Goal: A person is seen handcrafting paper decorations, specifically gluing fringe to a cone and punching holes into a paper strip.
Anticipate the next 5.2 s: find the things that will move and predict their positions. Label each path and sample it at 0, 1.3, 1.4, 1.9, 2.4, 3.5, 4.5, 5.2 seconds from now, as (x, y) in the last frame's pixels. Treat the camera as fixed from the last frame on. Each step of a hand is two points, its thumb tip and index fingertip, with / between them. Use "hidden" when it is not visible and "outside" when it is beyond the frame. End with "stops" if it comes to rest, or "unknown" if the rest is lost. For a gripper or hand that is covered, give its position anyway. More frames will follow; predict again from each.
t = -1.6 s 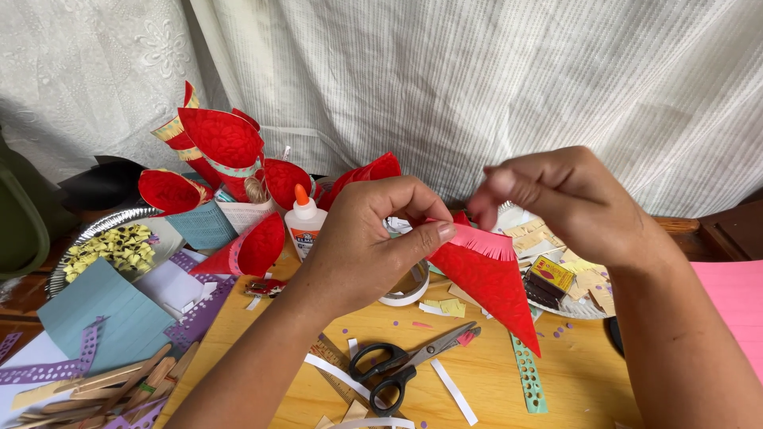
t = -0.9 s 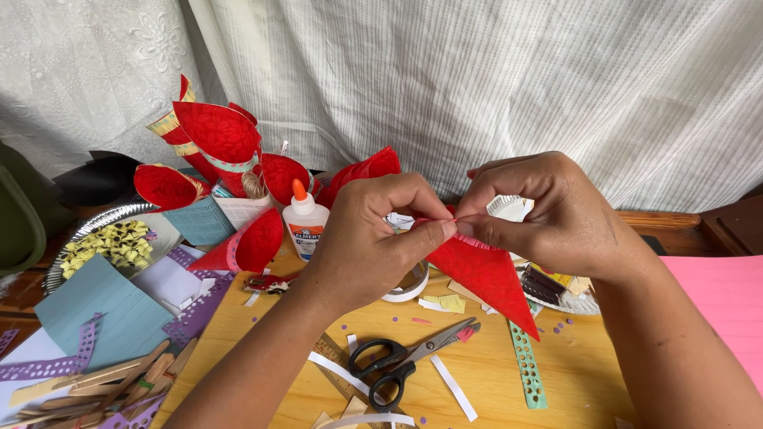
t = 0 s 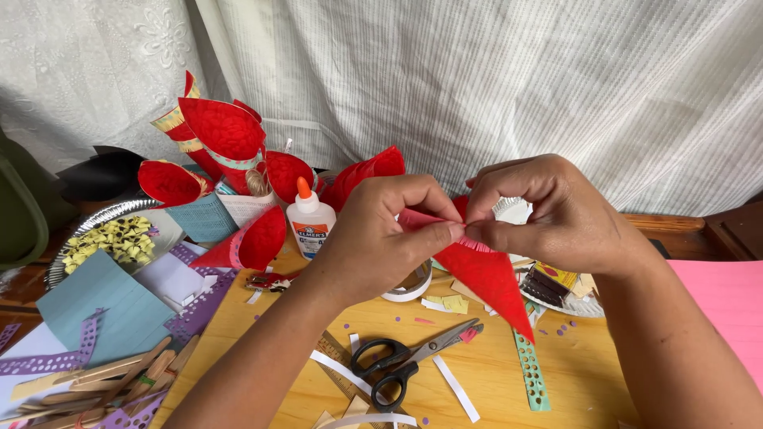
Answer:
red paper cone with pink fringe: (484, 272) (496, 287) (492, 275) (466, 261) (462, 264) (455, 283) (453, 276) (460, 260)
left hand: (459, 228)/(455, 236) (451, 241)/(441, 237) (442, 240)/(435, 235) (439, 226)/(430, 232) (452, 234)/(445, 236) (408, 191)/(412, 149) (435, 228)/(440, 219) (425, 236)/(401, 242)
right hand: (466, 235)/(471, 240) (484, 251)/(475, 248) (489, 245)/(479, 236) (481, 200)/(469, 144) (494, 304)/(445, 261) (461, 336)/(437, 283) (465, 338)/(445, 272) (463, 324)/(462, 268)

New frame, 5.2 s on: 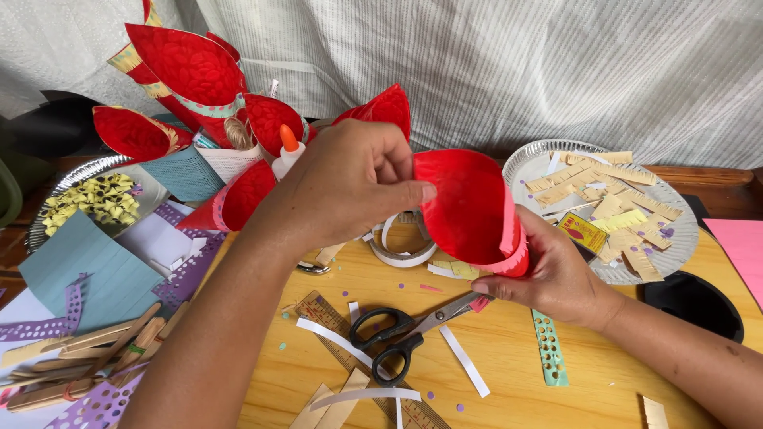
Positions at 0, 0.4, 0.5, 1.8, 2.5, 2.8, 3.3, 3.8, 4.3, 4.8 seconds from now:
red paper cone with pink fringe: (475, 220) (473, 220) (472, 219) (488, 189) (488, 196) (536, 157) (644, 125) (590, 234) (579, 249) (587, 241)
left hand: (433, 194)/(404, 200) (434, 191)/(408, 218) (432, 189)/(406, 216) (445, 179)/(436, 202) (466, 193)/(446, 213) (476, 186)/(460, 197) (464, 177)/(453, 180) (468, 301)/(447, 286) (465, 309)/(448, 298) (465, 307)/(454, 294)
right hand: (475, 292)/(475, 229) (473, 298)/(464, 225) (474, 300)/(474, 257) (480, 264)/(479, 235) (473, 270)/(474, 229) (512, 224)/(524, 185) (641, 162)/(603, 134) (608, 263)/(558, 239) (598, 275)/(545, 256) (611, 268)/(555, 247)

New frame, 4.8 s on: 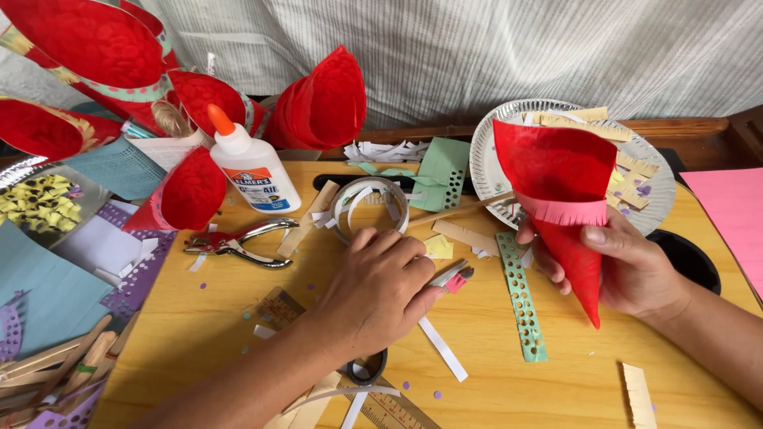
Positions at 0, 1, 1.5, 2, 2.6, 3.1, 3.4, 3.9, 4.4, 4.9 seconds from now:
red paper cone with pink fringe: (563, 209) (601, 183) (556, 216) (556, 209) (551, 208) (557, 205) (610, 176) (693, 149) (706, 142) (681, 149)
transparent brown ruler: (387, 403) (303, 329) (381, 370) stops
left hand: (440, 289)/(428, 275) outside/(497, 383) (519, 387)/(483, 396) (523, 396)/(489, 403) (512, 394)/(490, 408) (517, 395)/(490, 403) (518, 393)/(489, 400) (513, 397)/(481, 405) (518, 413)/(488, 414) (518, 414)/(491, 419)
right hand: (589, 236)/(530, 217) (636, 200)/(551, 169) (589, 226)/(533, 241) (590, 221)/(531, 232) (589, 220)/(531, 233) (593, 216)/(528, 224) (631, 190)/(554, 208) (732, 146)/(656, 143) outside/(679, 128) (742, 143)/(659, 132)

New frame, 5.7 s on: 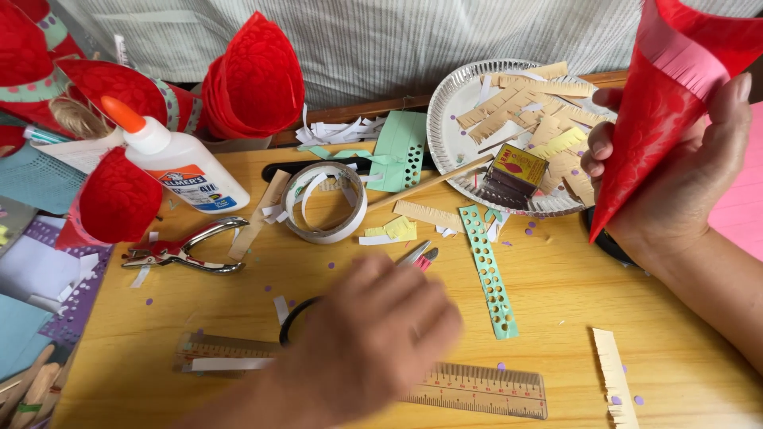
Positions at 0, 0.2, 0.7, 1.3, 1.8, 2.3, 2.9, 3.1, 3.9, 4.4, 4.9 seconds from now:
red paper cone with pink fringe: (665, 93) (656, 94) (654, 92) (620, 101) (480, 190) (473, 256) (509, 248) stops
wide mint green paper with punched corner: (398, 151) (398, 151) (405, 155) (412, 74) (389, 109) (436, 145) (494, 201) (466, 227) (459, 203) (489, 170) (524, 98)
metal hole punch: (182, 250) (182, 250) (182, 250) (182, 250) (182, 250) (182, 250) (182, 250) (182, 250) (215, 252) (388, 145) (542, 198)
left hand: (445, 304)/(433, 323) (390, 180)/(383, 188) (408, 125)/(385, 119) (402, 78)/(409, 57) (366, 78)/(369, 62) (397, 121)/(419, 101) (447, 175)/(478, 172) (412, 208)/(424, 205) (206, 272)/(203, 263) (418, 159)/(379, 173) (530, 241)/(536, 245)
right hand: (739, 83)/(634, 88) (723, 78)/(625, 82) (719, 78)/(619, 88) (676, 89)/(579, 107) (505, 231)/(482, 170) (508, 279)/(470, 217) (551, 209)/(525, 187) (523, 206)/(546, 231) (527, 201)/(523, 199) (542, 169)/(531, 168) (592, 134)/(559, 127)

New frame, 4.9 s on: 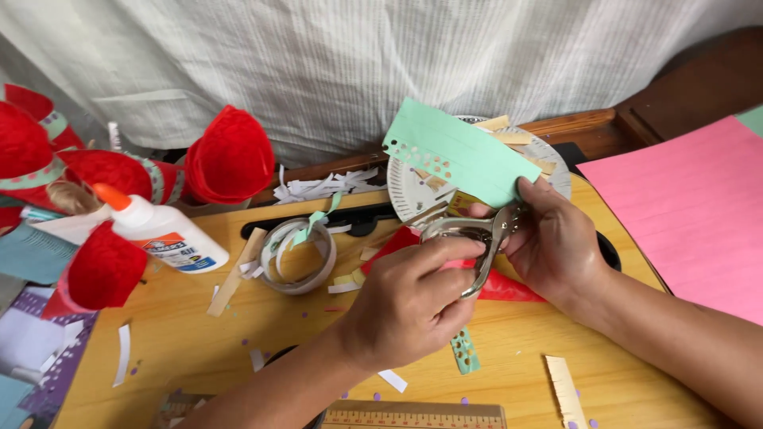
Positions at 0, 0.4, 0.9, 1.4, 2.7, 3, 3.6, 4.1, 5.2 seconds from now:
red paper cone with pink fringe: (489, 276) (489, 276) (489, 276) (491, 316) (389, 399) stops
wide mint green paper with punched corner: (463, 153) (514, 104) (626, 63) (639, 66) (651, 82) (626, 85) (583, 93) (587, 97) (524, 115)
metal hole punch: (477, 238) (523, 258) (582, 219) (589, 208) (596, 194) (589, 195) (570, 204) (567, 201) (553, 224)
silver plate with paper scraps: (477, 181) (477, 181) (477, 181) (487, 202) (491, 231) (491, 231) (491, 231) (494, 255) (496, 262)
yellow matchbox: (465, 204) (465, 204) (465, 204) (465, 204) (469, 201) (448, 189) (449, 218) stops
left hand: (462, 278)/(466, 281) (480, 299)/(507, 292) (482, 239)/(447, 258) (505, 324)/(444, 293) (452, 226)/(445, 213) (446, 222)/(438, 170) (447, 182)/(433, 133) (401, 202)/(425, 179) (529, 314)/(522, 184)
right hand: (522, 179)/(496, 174) (550, 158)/(552, 173) (631, 115)/(628, 131) (640, 111)/(638, 121) (638, 103)/(635, 111) (620, 113)/(620, 126) (597, 132)/(598, 137) (598, 131)/(601, 137) (560, 146)/(571, 157)

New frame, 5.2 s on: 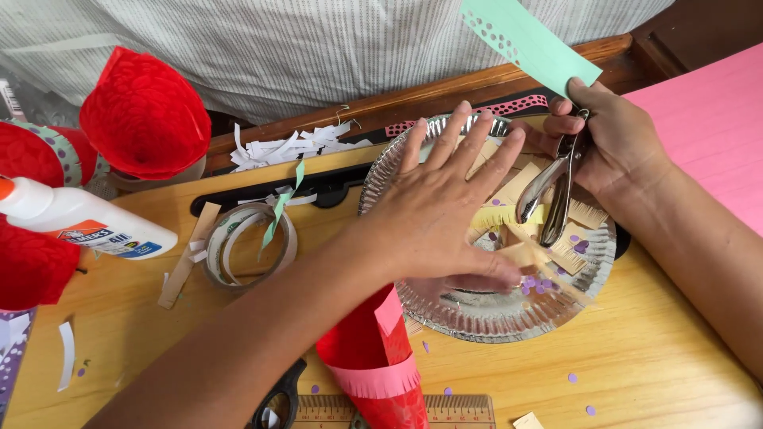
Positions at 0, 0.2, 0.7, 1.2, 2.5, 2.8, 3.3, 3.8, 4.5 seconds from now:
wide mint green paper with punched corner: (527, 42) (525, 41) (522, 41) (519, 44) (428, 60) (466, 132) (458, 157) (500, 164) (475, 205)
metal hole punch: (558, 179) (557, 178) (557, 182) (556, 184) (420, 241) (418, 256) (396, 258) (391, 245) (377, 257)
left hand: (526, 286)/(522, 131) (466, 302)/(489, 149) (417, 255)/(428, 128) (461, 288)/(467, 129) (437, 260)/(453, 253) (434, 284)/(455, 266) (416, 280)/(444, 254) (348, 293)/(389, 225) (364, 294)/(406, 271)
right hand: (570, 81)/(583, 94) (571, 85)/(567, 93) (569, 85)/(563, 96) (565, 86)/(559, 95) (509, 92)/(503, 76) (514, 179)/(547, 157) (521, 212)/(515, 196) (505, 218)/(481, 178) (473, 268)/(453, 203)

